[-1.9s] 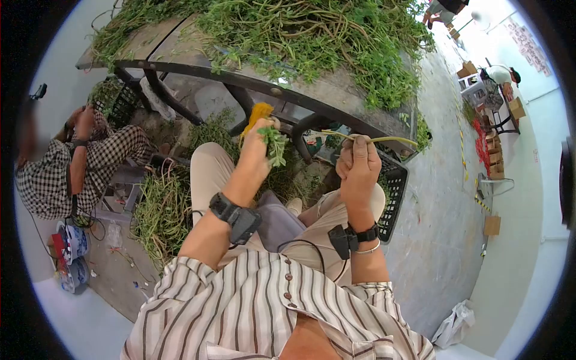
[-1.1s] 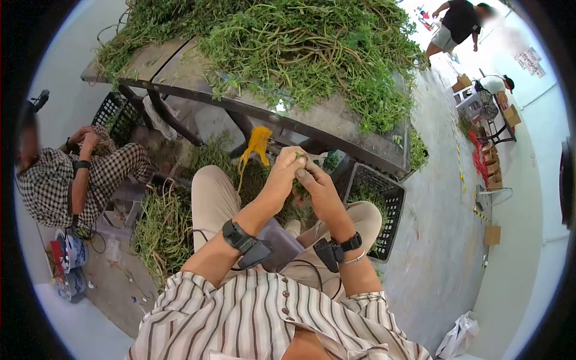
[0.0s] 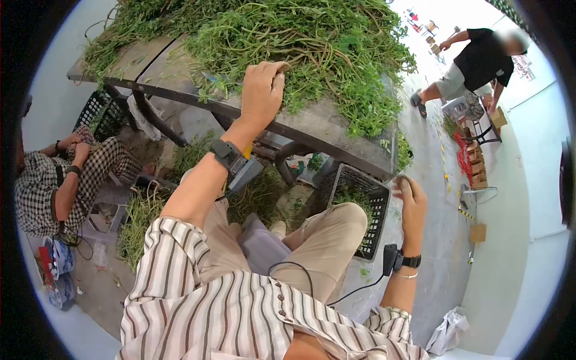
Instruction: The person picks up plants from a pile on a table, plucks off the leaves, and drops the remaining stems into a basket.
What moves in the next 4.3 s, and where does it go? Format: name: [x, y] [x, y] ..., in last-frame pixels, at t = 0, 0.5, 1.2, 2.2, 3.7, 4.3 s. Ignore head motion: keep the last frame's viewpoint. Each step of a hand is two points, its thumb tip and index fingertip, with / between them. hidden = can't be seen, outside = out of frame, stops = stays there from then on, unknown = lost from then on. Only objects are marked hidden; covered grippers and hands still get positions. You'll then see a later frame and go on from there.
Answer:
thin green sprig: hidden hidden [377, 76] [342, 113] hidden hidden
left hand: [283, 75]/[286, 65] [284, 78]/[285, 66] [284, 79]/[285, 68] [321, 105]/[321, 105] [284, 74]/[282, 72] [286, 76]/[284, 73]
right hand: [404, 182]/[398, 177] [337, 58]/[335, 57] [377, 80]/[376, 84] [363, 121]/[362, 124] [375, 65]/[377, 72] [350, 81]/[349, 80]

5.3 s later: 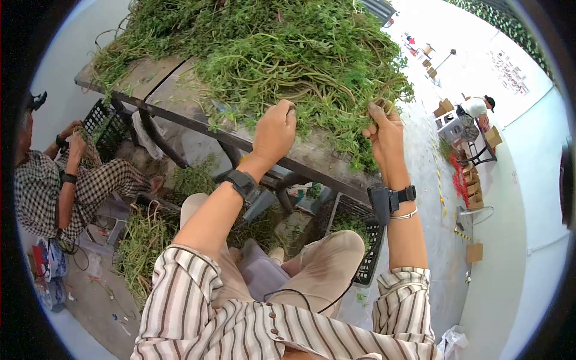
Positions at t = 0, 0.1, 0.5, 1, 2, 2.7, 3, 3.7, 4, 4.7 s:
branched plant with brownish stem: [378, 108] [381, 110] [386, 118] [350, 143] [327, 152] [339, 156] [340, 158] [346, 166] [349, 170] hidden
bunch of plucked green leaves: hidden hidden hidden hidden hidden hidden hidden hidden [305, 210] [293, 175]
left hand: [293, 112]/[291, 109] [293, 112]/[291, 108] [303, 109]/[303, 105] [335, 142]/[340, 143] [318, 166]/[320, 161] [325, 189]/[328, 189] [321, 193]/[319, 193] [319, 196]/[318, 199] [306, 184]/[310, 194] [276, 156]/[283, 157]
right hand: [372, 104]/[375, 103] [374, 106]/[376, 105] [378, 119]/[378, 117] [359, 141]/[358, 138] [348, 158]/[340, 151] [334, 169]/[329, 162] [339, 167]/[333, 172] [350, 170]/[337, 182] [353, 175]/[343, 183] [313, 197]/[310, 185]

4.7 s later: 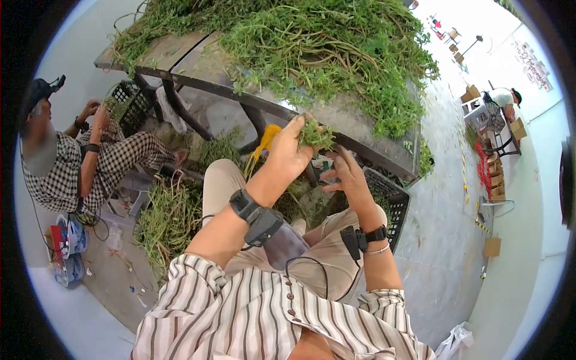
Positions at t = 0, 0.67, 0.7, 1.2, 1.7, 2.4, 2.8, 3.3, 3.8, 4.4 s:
bunch of plucked green leaves: [316, 136] [342, 138] [344, 139] [431, 192] hidden hidden hidden hidden hidden hidden
branched plant with pale green stem: hidden hidden hidden hidden hidden hidden [294, 52] [328, 51] [379, 68] [394, 76]
left hand: [299, 117]/[307, 117] [343, 143]/[343, 132] [345, 145]/[345, 132] [339, 120]/[337, 119] [290, 61]/[287, 71] [297, 67]/[292, 69] [297, 71]/[294, 72] [298, 70]/[294, 72] [298, 71]/[294, 72] [297, 69]/[294, 65]
right hand: [336, 159]/[333, 149] [348, 142]/[335, 132] [349, 143]/[336, 132] [438, 187]/[433, 183] [431, 194]/[427, 190] [325, 48]/[325, 41] [301, 51]/[307, 47] [343, 57]/[344, 54] [402, 77]/[404, 75] [409, 85]/[410, 77]

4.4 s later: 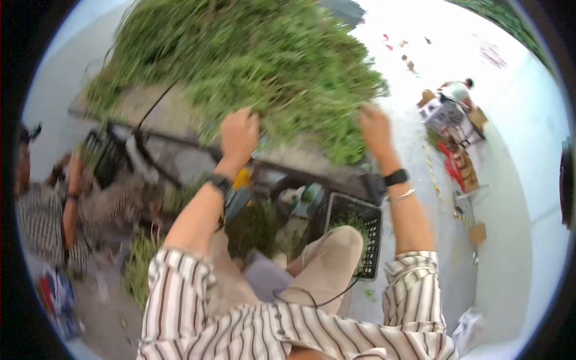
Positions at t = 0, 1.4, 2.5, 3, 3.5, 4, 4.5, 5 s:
branched plant with pale green stem: [344, 106] [336, 94] [313, 115] [328, 124] [336, 136] [340, 131] [336, 141] [346, 140]
left hand: [254, 116]/[251, 113] [328, 110]/[332, 111] [316, 123]/[321, 134] [324, 137]/[322, 137] [328, 147]/[326, 144] [332, 148]/[333, 144] [326, 157]/[328, 168] [314, 150]/[316, 160]
right hand: [359, 112]/[359, 104] [362, 92]/[357, 86] [342, 113]/[338, 103] [321, 131]/[317, 127] [336, 136]/[332, 133] [348, 138]/[343, 132] [337, 145]/[336, 144] [342, 146]/[341, 147]

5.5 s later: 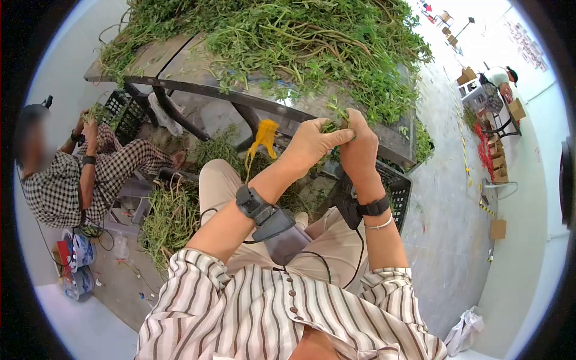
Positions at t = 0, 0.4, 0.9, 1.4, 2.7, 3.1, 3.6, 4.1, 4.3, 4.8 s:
branched plant with pale green stem: [338, 117] [342, 122] [341, 124] [333, 133] [330, 146] [325, 149] hidden hidden hidden hidden
bunch of plucked green leaves: [322, 155] [319, 161] [311, 154] [304, 149] [299, 161] [301, 159] [314, 139] [344, 144] [343, 145] [388, 147]
left hand: [353, 131]/[343, 133] [349, 136]/[345, 137] [318, 123]/[323, 122] [325, 131]/[322, 135] [313, 134]/[305, 139] [313, 134]/[310, 140] [316, 129]/[316, 130] [341, 148]/[339, 137] [340, 148]/[338, 138] [370, 155]/[369, 122]
right hand: [344, 129]/[348, 112] [346, 137]/[349, 116] [357, 132]/[354, 114] [350, 141]/[343, 123] [350, 154]/[345, 137] [345, 158]/[340, 142] [332, 164]/[331, 140] [346, 141]/[330, 136] [345, 137]/[329, 134] [395, 133]/[385, 141]

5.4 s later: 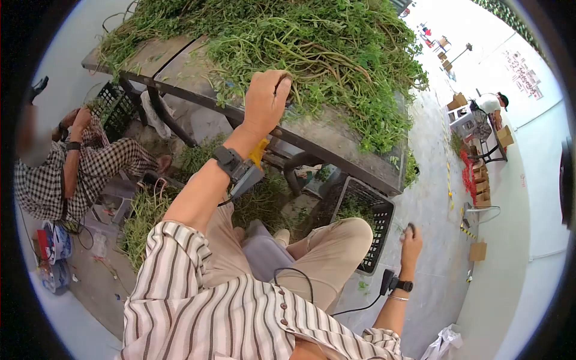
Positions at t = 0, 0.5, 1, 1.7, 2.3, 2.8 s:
small leafy sprig: hidden [290, 118] [305, 112] hidden hidden hidden
left hand: [289, 82]/[287, 77] [279, 78]/[280, 73] [281, 80]/[280, 76] [285, 86]/[283, 83] [293, 93]/[298, 80] [291, 95]/[294, 85]
right hand: [407, 228]/[407, 224] [308, 128]/[304, 118] [319, 121]/[316, 111] [325, 77]/[343, 80] [330, 98]/[335, 95] [324, 107]/[328, 104]

